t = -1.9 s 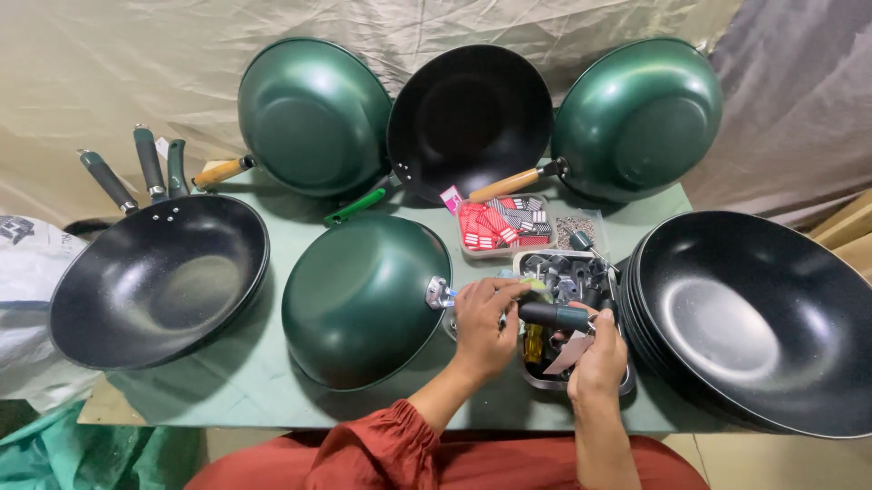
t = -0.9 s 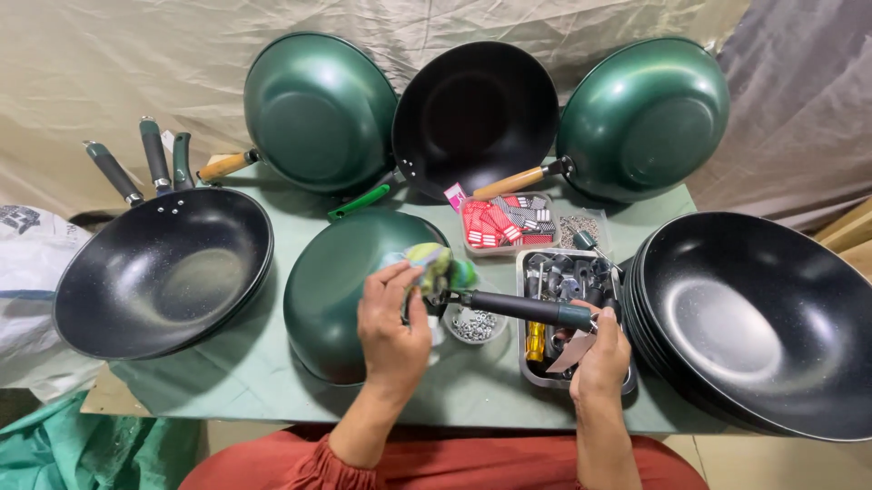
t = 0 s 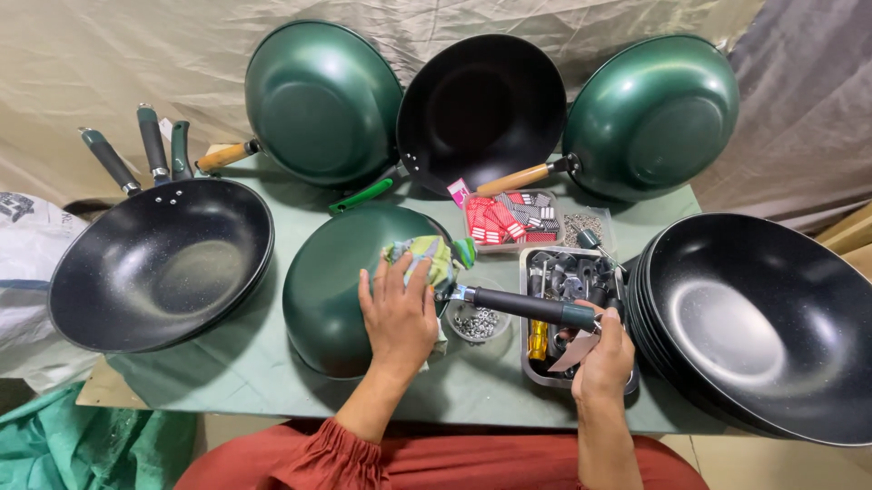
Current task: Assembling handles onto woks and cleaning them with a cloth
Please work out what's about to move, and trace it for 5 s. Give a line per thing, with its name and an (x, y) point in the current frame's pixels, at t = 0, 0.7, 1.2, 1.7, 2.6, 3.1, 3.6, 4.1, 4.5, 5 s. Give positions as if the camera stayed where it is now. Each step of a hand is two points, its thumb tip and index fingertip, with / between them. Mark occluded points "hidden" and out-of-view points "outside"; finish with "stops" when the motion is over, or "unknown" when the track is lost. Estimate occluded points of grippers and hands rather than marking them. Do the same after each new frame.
green wok with black and green handle: (365, 289) (367, 288) (374, 293) (372, 294) (383, 292) stops
green and yellow patterned cloth: (425, 264) (375, 260) (348, 266) (406, 265) (332, 267) (402, 259) (367, 238) (314, 270) (302, 275) (339, 294)
left hand: (428, 291)/(427, 261) (377, 269)/(362, 244) (341, 280)/(332, 259) (409, 293)/(399, 262) (329, 281)/(317, 263) (403, 283)/(394, 246) (365, 242)/(355, 223) (304, 261)/(299, 257) (295, 283)/(283, 279) (345, 327)/(322, 301)
right hand: (612, 311)/(579, 306) (606, 308)/(580, 301) (617, 311)/(585, 309) (619, 309)/(588, 309) (626, 311)/(595, 312) stops

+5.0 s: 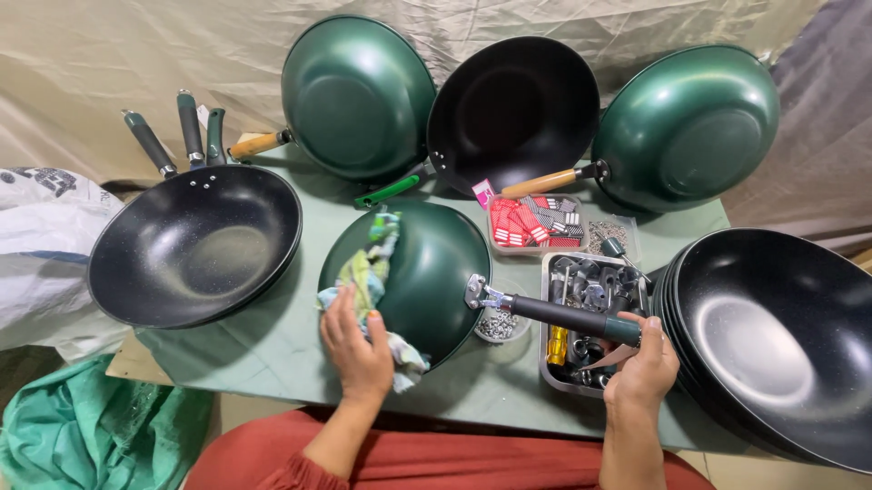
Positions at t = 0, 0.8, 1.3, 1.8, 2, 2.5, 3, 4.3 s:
green and yellow patterned cloth: (368, 283) (445, 249) (446, 250) (447, 262) (446, 267) (398, 266) (379, 263) (573, 285)
left hand: (371, 316)/(351, 289) (452, 271)/(445, 237) (452, 277)/(450, 243) (453, 295)/(453, 260) (448, 302)/(447, 266) (398, 295)/(384, 263) (370, 290)/(362, 265) (572, 309)/(587, 297)

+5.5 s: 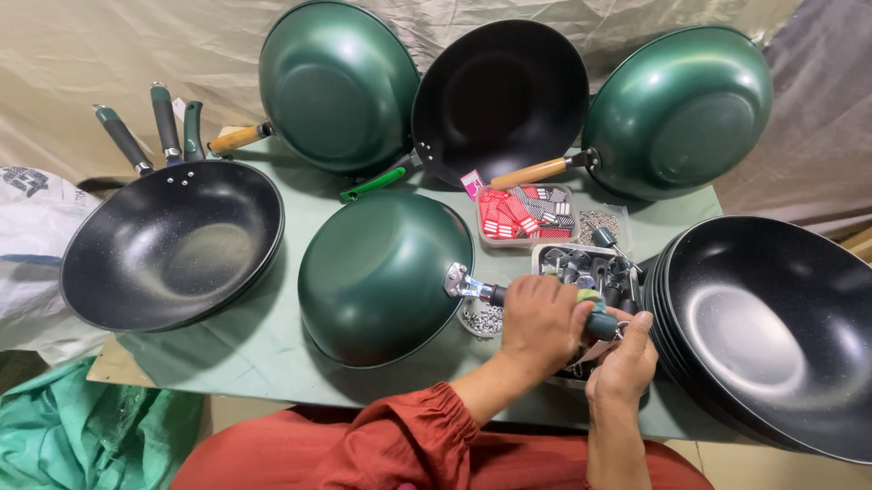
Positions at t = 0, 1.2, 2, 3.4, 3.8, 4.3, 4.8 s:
green wok with black and green handle: (386, 278) (384, 278) (383, 280) (375, 274) (366, 279) (367, 275) (377, 270)
green and yellow patterned cloth: (589, 299) (494, 277) (462, 315) (439, 397) stops
left hand: (590, 302)/(570, 305) (494, 290)/(486, 283) (441, 341)/(447, 339) (321, 337)/(319, 285) (301, 332)/(310, 280) (293, 313)/(302, 251) (258, 313)/(287, 232)
right hand: (650, 317)/(609, 311) (648, 311)/(599, 312) (645, 312)/(598, 315) (644, 311)/(611, 315) (634, 353)/(608, 318) (501, 322)/(497, 311) (440, 338)/(443, 325)

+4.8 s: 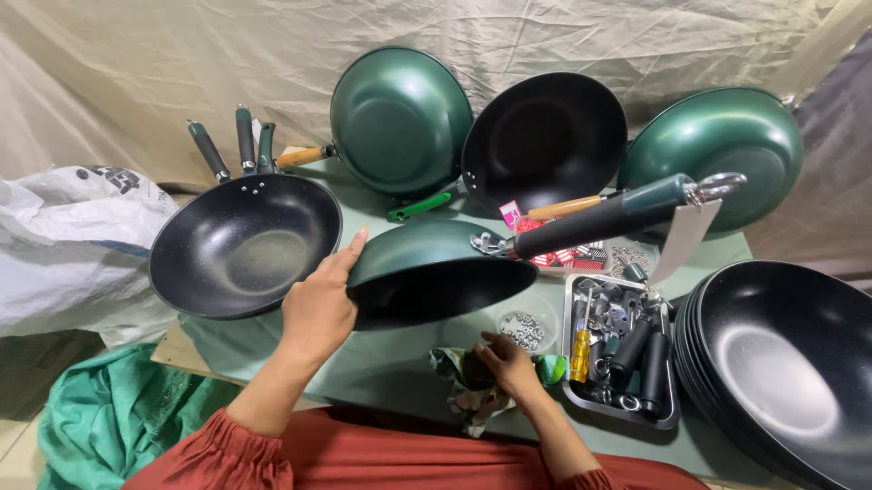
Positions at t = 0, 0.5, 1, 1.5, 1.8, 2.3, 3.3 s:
green wok with black and green handle: (436, 272) (443, 294) (438, 285) (434, 279) (422, 293) (311, 259) (236, 228)
left hand: (331, 299)/(363, 231) (331, 291)/(353, 243) (360, 350)/(353, 345) (408, 379)/(417, 389) (415, 394)/(420, 395) (327, 352)/(339, 363) (230, 288)/(246, 309)
right hand: (478, 346)/(479, 336) (482, 347)/(482, 345) (494, 349)/(500, 351) (492, 349)/(499, 340) (499, 348)/(507, 324) (408, 288)/(416, 275) (320, 239)/(327, 235)

